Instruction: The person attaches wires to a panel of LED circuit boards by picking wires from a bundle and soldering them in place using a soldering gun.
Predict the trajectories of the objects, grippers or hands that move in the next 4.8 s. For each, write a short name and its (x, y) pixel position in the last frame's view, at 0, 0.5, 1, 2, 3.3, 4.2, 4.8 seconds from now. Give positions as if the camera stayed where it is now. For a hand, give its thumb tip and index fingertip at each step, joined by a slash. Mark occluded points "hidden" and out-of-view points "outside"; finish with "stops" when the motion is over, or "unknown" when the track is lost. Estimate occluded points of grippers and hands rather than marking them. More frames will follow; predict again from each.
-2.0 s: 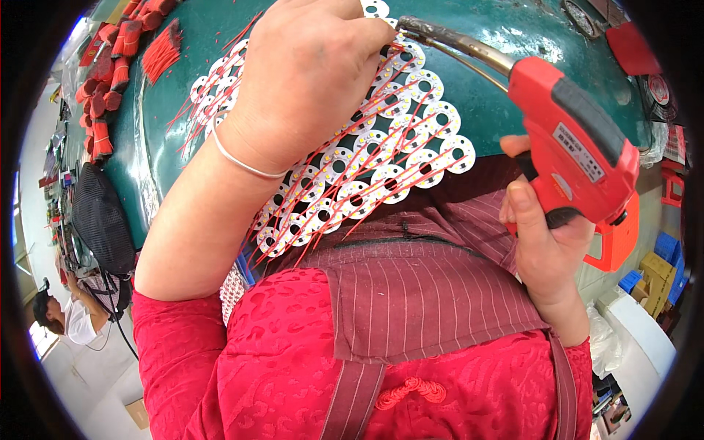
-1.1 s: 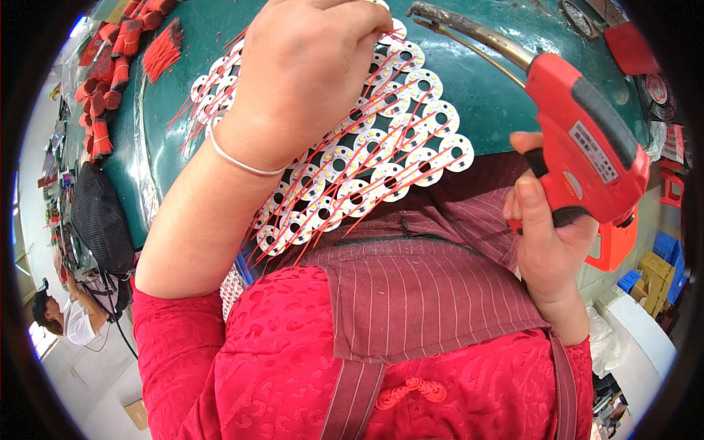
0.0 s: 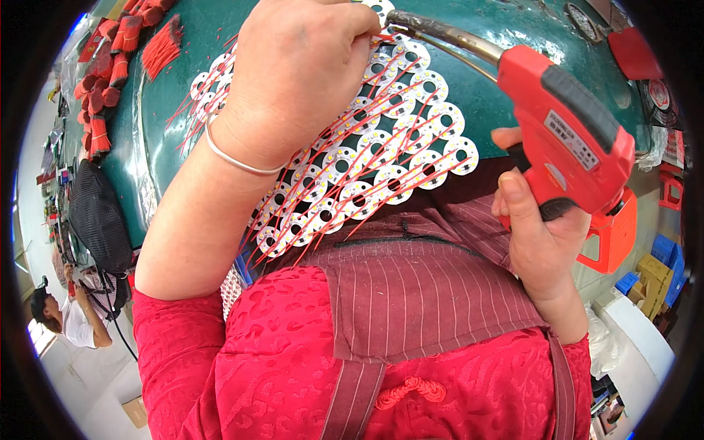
red soldering gun: (559, 125) (576, 127) (578, 123) (568, 99) (568, 92) (584, 96) (582, 94)
small bunch of red and black wires: (381, 37) (380, 36) (373, 8) (377, 20) (378, 18) outside (366, 5)
left hand: (366, 32)/(369, 36) (366, 32)/(371, 34) (353, 7)/(366, 2) (371, 16)/(380, 11) (367, 14)/(367, 16) outside (356, 4)/(364, 2)
right hand: (509, 176)/(530, 126) (518, 173)/(532, 135) (522, 171)/(539, 125) (518, 153)/(532, 108) (518, 144)/(523, 133) (534, 142)/(544, 104) (529, 141)/(534, 118)

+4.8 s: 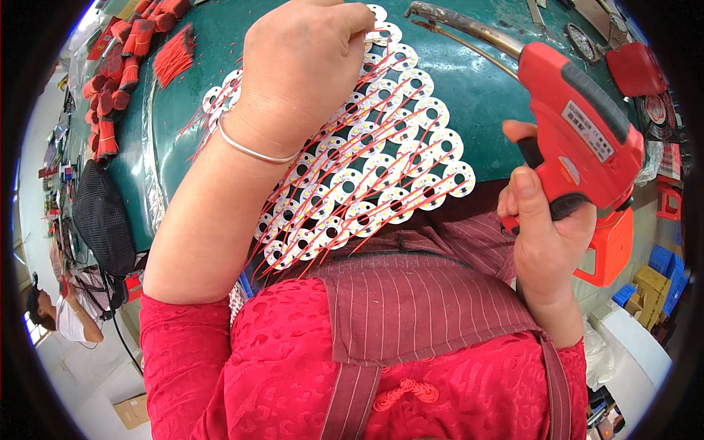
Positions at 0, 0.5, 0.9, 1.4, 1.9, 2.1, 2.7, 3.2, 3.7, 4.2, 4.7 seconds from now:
red soldering gun: (574, 121) (569, 119) (555, 110) (545, 99) (541, 98) (557, 99) (561, 98) (559, 67) (550, 67) (543, 64) (535, 61)
small bunch of red and black wires: (374, 31) (377, 39) (376, 38) (376, 37) (375, 37) (377, 37) (376, 10) (369, 16) stops
right hand: (522, 166)/(527, 144) (518, 168)/(522, 141) (504, 169)/(509, 141) (502, 154)/(506, 133) (492, 157)/(502, 132) (507, 154)/(514, 127) (509, 155)/(526, 112) (522, 120)/(523, 84) (514, 123)/(519, 85) (503, 125)/(512, 93) (497, 123)/(506, 91)

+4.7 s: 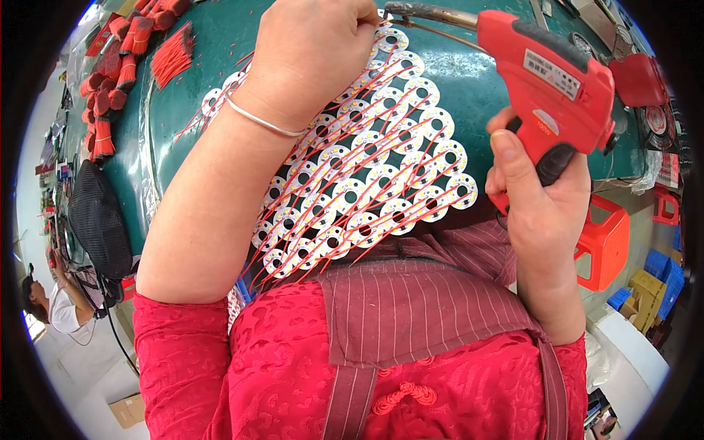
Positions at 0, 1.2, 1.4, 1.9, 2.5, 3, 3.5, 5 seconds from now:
red soldering gun: (543, 76) (548, 67) (544, 64) (532, 60) (548, 61) (550, 54) (555, 49) hidden
small bunch of red and black wires: (380, 24) (365, 23) (365, 23) (364, 24) (366, 24) (368, 21) (267, 46) (273, 48)
left hand: (366, 22)/(368, 23) (352, 17)/(352, 16) (352, 14)/(351, 14) (350, 16)/(351, 18) (352, 16)/(350, 19) (353, 13)/(347, 11) (243, 42)/(246, 35) (259, 44)/(271, 36)
right hand: (503, 137)/(513, 104) (509, 126)/(515, 90) (505, 127)/(511, 93) (497, 119)/(504, 84) (506, 116)/(514, 80) (535, 93)/(520, 67) (549, 89)/(525, 50) unknown

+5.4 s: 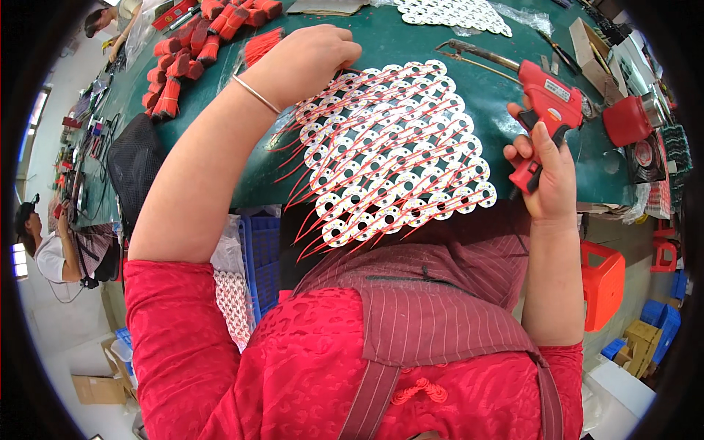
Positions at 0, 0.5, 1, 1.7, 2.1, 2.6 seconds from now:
small bunch of red and black wires: (347, 70) (333, 66) (270, 50) hidden hidden hidden
left hand: (339, 60)/(340, 58) (315, 60)/(321, 53) (253, 58)/(254, 45) (250, 82)/(255, 76) (277, 203)/(276, 198) (276, 107)/(280, 95)

